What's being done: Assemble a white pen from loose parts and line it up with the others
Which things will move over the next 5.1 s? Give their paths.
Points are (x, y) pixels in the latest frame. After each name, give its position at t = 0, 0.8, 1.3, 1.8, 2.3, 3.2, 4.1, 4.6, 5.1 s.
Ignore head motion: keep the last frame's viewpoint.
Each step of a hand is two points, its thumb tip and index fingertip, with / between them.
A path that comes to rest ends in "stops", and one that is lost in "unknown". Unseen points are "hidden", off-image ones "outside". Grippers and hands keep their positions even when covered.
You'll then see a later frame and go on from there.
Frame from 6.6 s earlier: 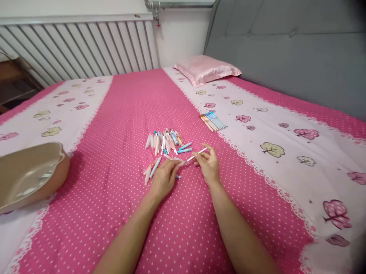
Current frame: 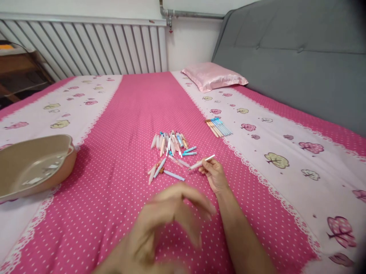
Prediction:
white pen: (202, 162) (194, 172) (147, 152) (150, 165) (154, 165) (160, 165) (181, 175) (187, 179) (185, 170)
pink patterned pen barrel: (154, 167) (154, 167) hidden hidden hidden hidden (195, 176) (200, 179) (202, 174)
left hand: (203, 254)/(200, 238) (195, 182)/(198, 172) (150, 160)/(152, 161) (160, 172)/(149, 177) (160, 169)/(153, 180) (166, 169)/(159, 174) (193, 181)/(187, 184) (195, 184)/(193, 183) (190, 175)/(188, 174)
right hand: (202, 162)/(203, 162) (197, 175)/(194, 172) (199, 169)/(198, 166) (200, 169)/(198, 167) (199, 169)/(198, 167) (199, 169)/(198, 167) (204, 163)/(192, 165) (198, 178)/(192, 180) (202, 172)/(201, 170)

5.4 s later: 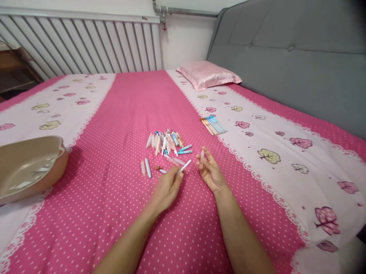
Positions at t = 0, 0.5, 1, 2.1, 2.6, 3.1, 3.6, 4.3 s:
pink patterned pen barrel: (202, 156) (203, 158) (202, 159) (198, 163) stops
right hand: (202, 160)/(203, 149) (201, 159)/(205, 148) (199, 162)/(202, 148) (192, 170)/(194, 163) (191, 172)/(192, 165) (190, 172)/(192, 166) (190, 171)/(193, 167) (196, 165)/(195, 160)

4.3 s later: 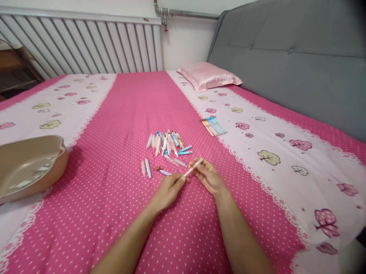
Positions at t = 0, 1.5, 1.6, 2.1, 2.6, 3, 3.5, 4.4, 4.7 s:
left hand: (187, 176)/(189, 183) (184, 177)/(183, 183) (184, 177)/(182, 184) (184, 175)/(181, 185) (185, 176)/(181, 186) (185, 175)/(180, 186) (186, 177)/(182, 186) (186, 178)/(184, 183) (185, 176)/(184, 183)
right hand: (197, 165)/(196, 161) (202, 164)/(201, 152) (202, 164)/(202, 152) (200, 163)/(199, 157) (201, 162)/(200, 155) (199, 163)/(199, 156) (199, 163)/(198, 162) (200, 163)/(201, 161) (201, 164)/(199, 159)

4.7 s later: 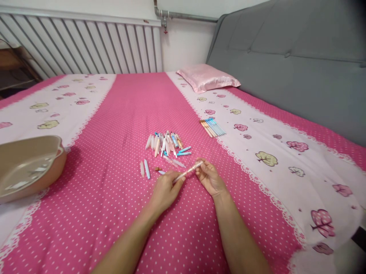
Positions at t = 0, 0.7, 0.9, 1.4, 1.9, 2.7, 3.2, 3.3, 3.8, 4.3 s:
white pen: (188, 171) (187, 171) (187, 170) (187, 171) (188, 173) (192, 180) (192, 178) (192, 180) (191, 181) (190, 184)
left hand: (184, 177)/(183, 184) (184, 178)/(182, 183) (184, 176)/(180, 185) (184, 177)/(181, 185) (186, 179)/(184, 181) (192, 186)/(193, 193) (193, 186)/(188, 193) (191, 181)/(190, 195) (191, 181)/(196, 191) (193, 183)/(197, 193)
right hand: (200, 165)/(198, 160) (202, 163)/(200, 158) (201, 167)/(203, 152) (200, 164)/(201, 160) stops

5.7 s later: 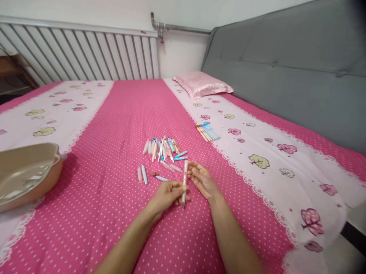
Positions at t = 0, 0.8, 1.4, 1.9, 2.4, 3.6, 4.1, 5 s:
white pen: (185, 183) (178, 163) (190, 151) (190, 150) (191, 149) (227, 147) (227, 145) (228, 144)
pink patterned pen barrel: (185, 172) (177, 159) (190, 143) (190, 142) (191, 141) (225, 142) stops
left hand: (191, 187)/(187, 193) (184, 166)/(179, 168) (178, 164)/(178, 167) (174, 162)/(175, 165) (174, 160)/(174, 165) (169, 157)/(169, 159) (169, 157)/(168, 159) (161, 152)/(159, 153)
right hand: (191, 170)/(190, 164) (181, 175)/(182, 171) (189, 165)/(191, 164) (189, 164)/(191, 163) (189, 164)/(191, 162) (230, 153)/(231, 153) (236, 155)/(235, 152) (238, 151)/(237, 150)

